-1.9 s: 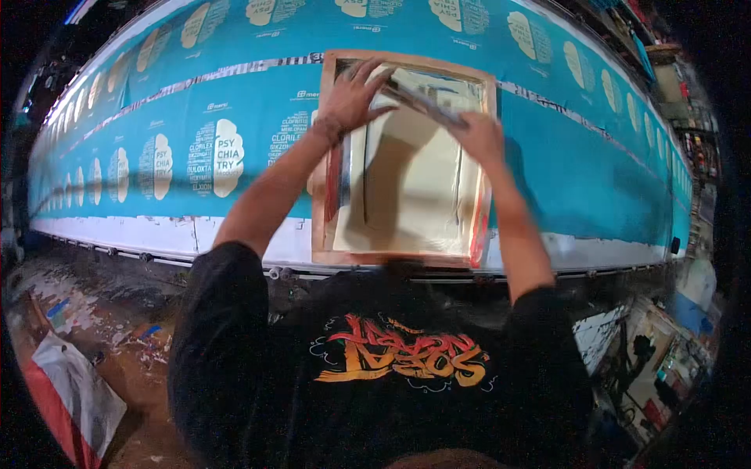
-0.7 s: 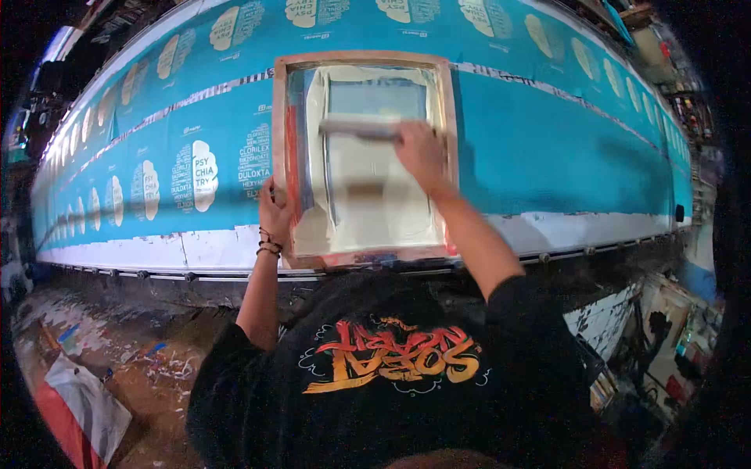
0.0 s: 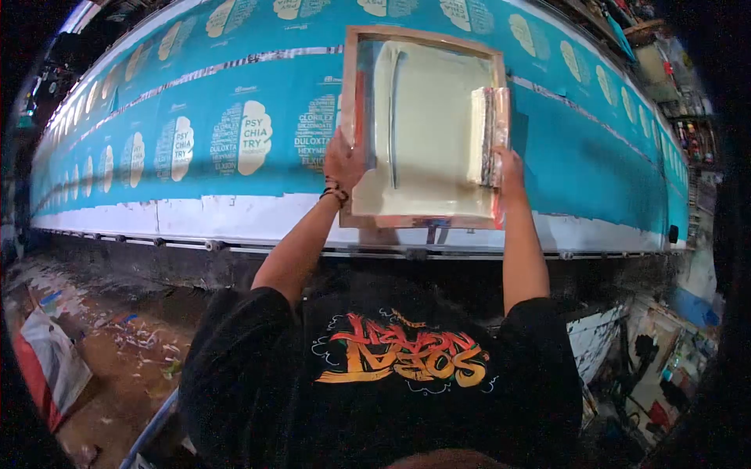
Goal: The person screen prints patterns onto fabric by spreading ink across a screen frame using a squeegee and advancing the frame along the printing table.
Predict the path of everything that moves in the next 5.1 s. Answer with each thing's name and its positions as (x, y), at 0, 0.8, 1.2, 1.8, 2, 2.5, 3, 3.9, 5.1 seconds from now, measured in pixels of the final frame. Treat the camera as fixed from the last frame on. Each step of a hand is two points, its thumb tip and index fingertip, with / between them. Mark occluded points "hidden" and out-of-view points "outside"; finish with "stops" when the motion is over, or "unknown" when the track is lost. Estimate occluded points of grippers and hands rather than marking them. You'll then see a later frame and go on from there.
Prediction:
wooden screen printing frame: (425, 127) (431, 142) (431, 142) (431, 141) (432, 142) (496, 139) (522, 159) (538, 166) (562, 159)
squeegee: (489, 137) (442, 61) (432, 219) (440, 174) (451, 86) (549, 151) (559, 178) (528, 221) (589, 165)
left hand: (356, 145)/(340, 130) (425, 70)/(420, 55) (406, 218)/(403, 200) (357, 174)/(345, 149) (362, 166)/(345, 141) (450, 149)/(432, 129) (470, 172)/(459, 151) (507, 225)/(502, 213) (516, 169)/(509, 151)
right hand: (498, 148)/(494, 148) (467, 79)/(466, 69) (462, 217)/(462, 201) (469, 187)/(467, 173) (477, 99)/(475, 90) (556, 165)/(548, 164) (566, 189)/(562, 186) (548, 228)/(548, 214) (596, 174)/(591, 172)

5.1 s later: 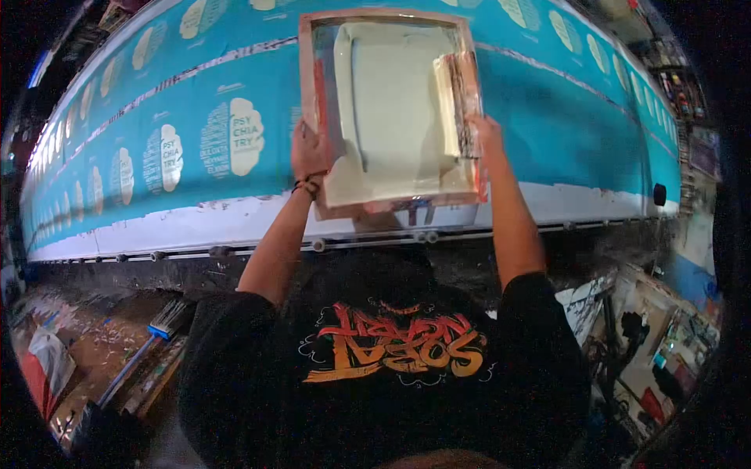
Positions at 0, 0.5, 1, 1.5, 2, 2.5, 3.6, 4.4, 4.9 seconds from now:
wooden screen printing frame: (393, 108) (431, 122) (431, 122) (444, 129) (431, 124) (490, 119) (527, 129) (525, 131) (518, 128)
squeegee: (456, 106) (487, 134) (433, 70) (445, 194) (439, 68) (544, 123) (528, 102) (539, 162) (571, 122)
left hand: (327, 139)/(310, 122) (362, 144)/(343, 126) (409, 73)/(403, 62) (383, 153)/(370, 146) (365, 151)/(342, 136) (426, 133)/(409, 120) (509, 98)/(507, 86) (472, 152)/(466, 135) (460, 146)/(464, 127)
right hand: (470, 116)/(466, 115) (490, 153)/(491, 144) (460, 79)/(456, 66) (478, 196)/(475, 183) (467, 81)/(464, 68) (552, 133)/(547, 129) (546, 112)/(542, 98) (559, 173)/(554, 160) (582, 134)/(577, 129)

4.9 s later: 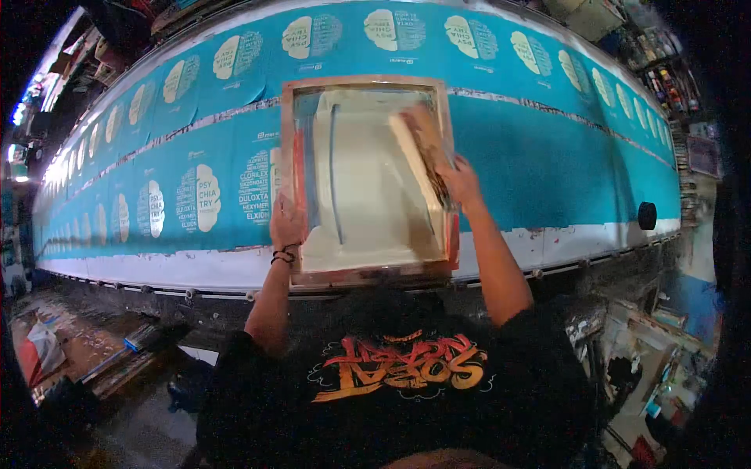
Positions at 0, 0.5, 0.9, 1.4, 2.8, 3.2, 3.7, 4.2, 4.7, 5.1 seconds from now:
wooden screen printing frame: (370, 176) (461, 175) (474, 171) (467, 172) (507, 162) (539, 181) (535, 177) (535, 177) (526, 177) (526, 176)
squeegee: (424, 152) (523, 191) (492, 160) (463, 200) (555, 166) (575, 193) (549, 117) (552, 239) (564, 209) (572, 157)
left hand: (296, 209)/(289, 191) (394, 202)/(378, 184) (430, 156)/(420, 129) (437, 210)/(433, 197) (451, 190)/(445, 178) (506, 207)/(490, 191) (537, 122)/(527, 105) (532, 246)/(533, 235) (500, 207)/(486, 191) (491, 200)/(497, 183)
right hand: (439, 166)/(442, 159) (530, 201)/(525, 196) (506, 180)/(513, 174) (492, 212)/(488, 192) (563, 180)/(559, 176) (582, 205)/(578, 200) (561, 126)/(558, 119) (568, 246)/(567, 232) (580, 219)/(576, 207) (581, 172)/(579, 165)

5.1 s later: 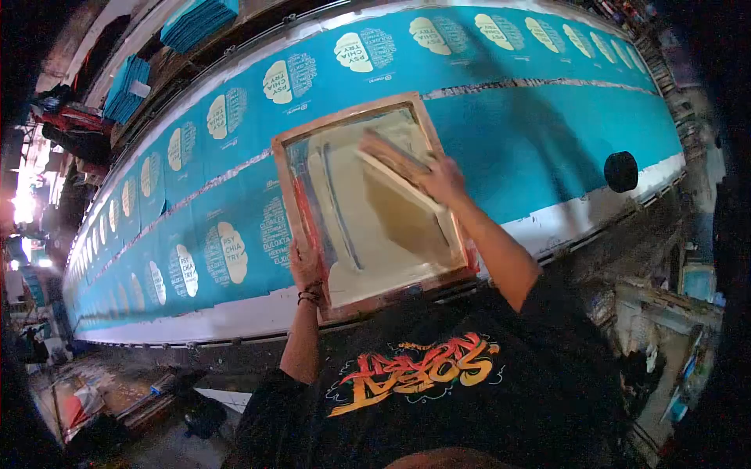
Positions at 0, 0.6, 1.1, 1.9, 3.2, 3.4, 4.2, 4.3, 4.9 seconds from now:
wooden screen printing frame: (371, 202) (468, 176) (471, 170) (468, 179) (547, 161) (540, 163) (495, 115) stops
squeegee: (399, 161) (545, 181) (470, 116) (523, 253) (600, 163) (592, 165) (588, 225) (593, 230) (593, 230)
left hand: (318, 247)/(305, 233) (416, 220)/(392, 206) (438, 118)/(427, 92) (408, 219)/(393, 212) (517, 184)/(496, 173) (497, 193)/(480, 180) (462, 235)/(444, 230) (462, 235)/(444, 228) (485, 212)/(476, 199)
right hand: (419, 174)/(419, 164) (540, 188)/(538, 180) (483, 129)/(488, 123) (530, 249)/(526, 239) (594, 169)/(588, 168) (586, 175)/(582, 172) (591, 227)/(589, 213) (595, 210)/(598, 189) (620, 182)/(627, 181)

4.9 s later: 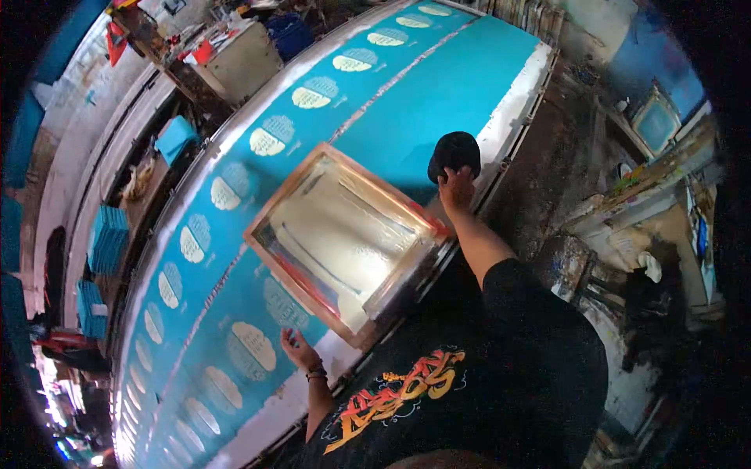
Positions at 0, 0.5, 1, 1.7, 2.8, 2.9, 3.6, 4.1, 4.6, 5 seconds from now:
wooden screen printing frame: (346, 240) (346, 240) (346, 240) (346, 240) (346, 240) (346, 240) (346, 240) (346, 240) (249, 254) (253, 252)
squeegee: (395, 285) (395, 285) (395, 285) (395, 285) (395, 285) (395, 285) (278, 291) (248, 236) (278, 305) (248, 255)
black cap: (454, 158) (505, 151) (684, 315) (703, 315) hidden hidden hidden hidden hidden hidden
left hand: (296, 332)/(283, 327) (294, 286)/(286, 277) (396, 234)/(395, 215) (444, 272)/(450, 257) (391, 296)/(392, 278) (353, 304)/(347, 284) (228, 303)/(225, 293) (217, 255)/(211, 250) (204, 305)/(205, 305) (211, 316)/(198, 311)
right hand: (440, 177)/(448, 167) (527, 178)/(531, 173) (673, 333)/(678, 330) (698, 329)/(708, 327) (493, 261)/(489, 229) (452, 263)/(439, 237) (284, 266)/(271, 259) (252, 221)/(237, 213) (273, 283)/(265, 271) (247, 236)/(233, 229)

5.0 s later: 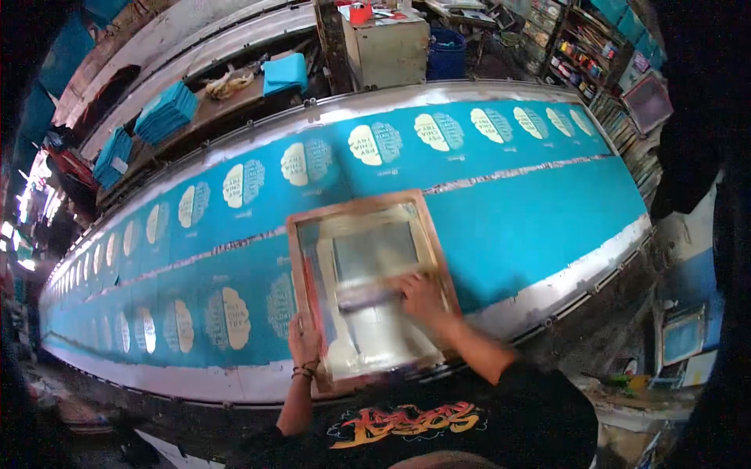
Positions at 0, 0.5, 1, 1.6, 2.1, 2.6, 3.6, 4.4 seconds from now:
wooden screen printing frame: (372, 287) (394, 277) (453, 261) (454, 263) (454, 263) (452, 266) (530, 242) (540, 233)
squeegee: (375, 294) (438, 265) (499, 259) (430, 216) (461, 316) (440, 241) (540, 238) (519, 294)
left hand: (316, 325)/(301, 311) (339, 309)/(321, 300) (399, 297)/(397, 285) (433, 220)/(424, 207) (451, 317)/(439, 311) (412, 304)/(393, 296) (502, 272)/(486, 257) (526, 295)/(525, 281)
right hand: (403, 296)/(394, 283) (453, 276)/(457, 270) (521, 271)/(522, 262) (465, 213)/(463, 202) (512, 315)/(505, 303) (485, 238)/(479, 228) (568, 242)/(565, 239) (567, 274)/(564, 264)

